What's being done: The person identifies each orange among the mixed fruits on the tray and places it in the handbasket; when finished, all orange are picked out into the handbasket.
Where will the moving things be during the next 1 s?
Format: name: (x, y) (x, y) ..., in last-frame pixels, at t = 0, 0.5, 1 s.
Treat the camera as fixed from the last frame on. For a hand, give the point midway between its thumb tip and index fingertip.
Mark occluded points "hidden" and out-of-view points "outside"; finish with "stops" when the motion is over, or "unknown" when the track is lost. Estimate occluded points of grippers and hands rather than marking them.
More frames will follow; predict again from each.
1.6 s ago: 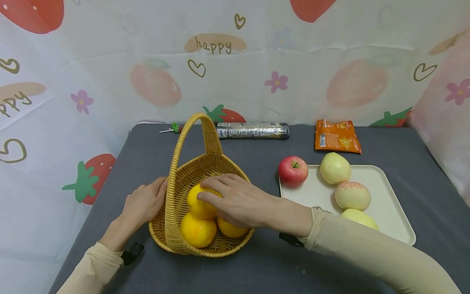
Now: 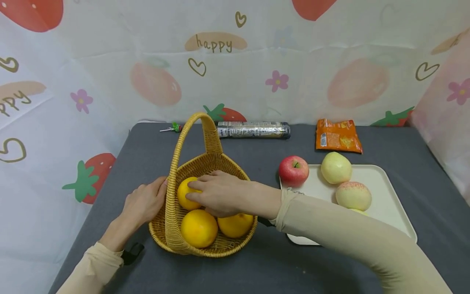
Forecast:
right hand: (196, 199) (197, 201) (212, 195)

